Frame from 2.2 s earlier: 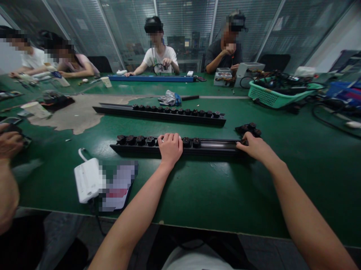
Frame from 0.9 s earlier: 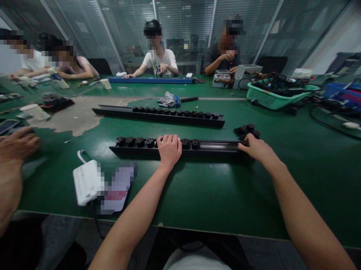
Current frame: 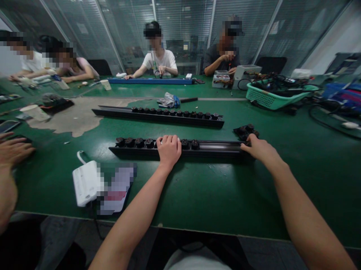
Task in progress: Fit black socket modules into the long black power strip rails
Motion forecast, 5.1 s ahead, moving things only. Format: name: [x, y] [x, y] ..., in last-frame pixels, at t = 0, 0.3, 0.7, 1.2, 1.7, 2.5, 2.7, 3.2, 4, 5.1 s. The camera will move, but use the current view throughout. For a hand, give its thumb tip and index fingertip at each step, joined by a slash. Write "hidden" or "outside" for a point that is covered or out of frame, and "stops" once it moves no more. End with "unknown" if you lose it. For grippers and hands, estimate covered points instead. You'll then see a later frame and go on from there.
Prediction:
black socket module: [246, 143] [246, 144] [246, 143] [250, 144] [253, 144] [261, 143] [262, 143] [266, 144] [273, 147] [256, 136]
right hand: [241, 144]/[247, 142] [241, 144]/[246, 142] [241, 144]/[244, 142] [242, 145]/[246, 143] [246, 145]/[250, 143] [252, 146]/[257, 143] [253, 146]/[258, 143] [257, 146]/[262, 145] [265, 146]/[273, 147] [261, 136]/[258, 132]

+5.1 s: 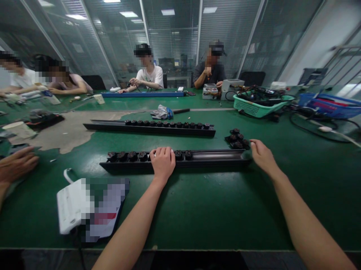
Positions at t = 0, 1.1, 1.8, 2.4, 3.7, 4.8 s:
right hand: [251, 144]/[248, 140] [185, 157]/[188, 152] [186, 155]/[190, 153] [188, 154]/[190, 153] [190, 155]/[191, 155] [192, 154]/[193, 153]

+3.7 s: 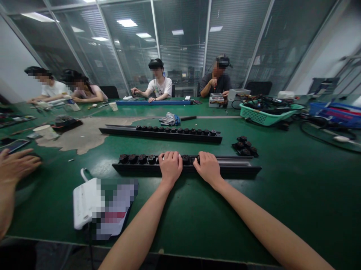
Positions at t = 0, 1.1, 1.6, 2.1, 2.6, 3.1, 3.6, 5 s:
black socket module: [198, 159] hidden hidden hidden hidden [204, 159] [206, 157] [208, 157]
left hand: [180, 156]/[181, 157] [187, 158]/[187, 153] [193, 158]/[190, 157] [194, 154]/[190, 156] stops
right hand: [197, 159]/[198, 159] [199, 158]/[200, 158] [199, 158]/[200, 157] [199, 158]/[200, 157] [200, 158]/[201, 157] [200, 158]/[203, 157] [202, 158]/[205, 156] [206, 158]/[210, 155]

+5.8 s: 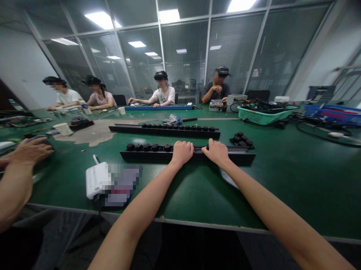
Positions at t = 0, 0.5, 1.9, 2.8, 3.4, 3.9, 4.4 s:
black socket module: [208, 147] [210, 147] [212, 146] [221, 146] [228, 147] [232, 147] [242, 145]
right hand: [206, 146]/[210, 145] [206, 148]/[210, 146] [210, 146]/[213, 144] [217, 147]/[220, 146] [222, 148]/[226, 149] [227, 148]/[230, 149] [238, 150]/[243, 150]

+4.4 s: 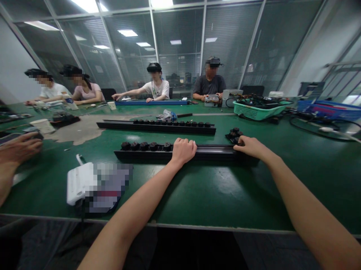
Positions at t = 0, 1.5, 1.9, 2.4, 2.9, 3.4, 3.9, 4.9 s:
long black power strip rail: [187, 156] [190, 156] [191, 157] [192, 158] [192, 158] [194, 158] stops
black socket module: [238, 142] [264, 148] stops
left hand: [195, 143]/[191, 147] [199, 142]/[195, 147] [199, 143]/[195, 147] [201, 142]/[197, 138] [182, 141]/[178, 143] [183, 143]/[178, 148] [183, 144]/[179, 149] [185, 145]/[182, 150]
right hand: [234, 147]/[239, 146] [266, 138]/[272, 143] [220, 143]/[222, 145] [215, 147]/[213, 145] [187, 149]/[189, 144] [188, 150]/[191, 148] [191, 151]/[193, 149] [193, 151]/[194, 149]

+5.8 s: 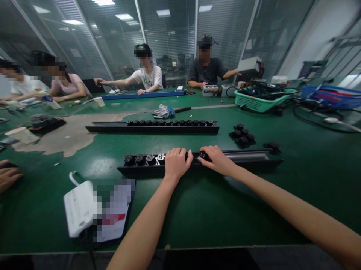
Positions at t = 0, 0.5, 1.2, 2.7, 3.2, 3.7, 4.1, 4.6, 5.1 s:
black socket module: [203, 155] [205, 155] [205, 156] [209, 155] [209, 156] [211, 155] [217, 154] [222, 154] [222, 155]
left hand: [190, 152]/[186, 157] [190, 152]/[186, 156] [190, 152]/[186, 156] [191, 152]/[186, 156] [190, 151]/[186, 156] [192, 151]/[188, 155] [200, 154]/[193, 156] stops
right hand: [200, 160]/[200, 155] [201, 159]/[202, 154] [201, 158]/[202, 154] [205, 158]/[206, 154] [205, 158]/[206, 154] [206, 158]/[207, 154] [211, 157]/[213, 154] [216, 157]/[219, 153] [219, 159]/[218, 153]

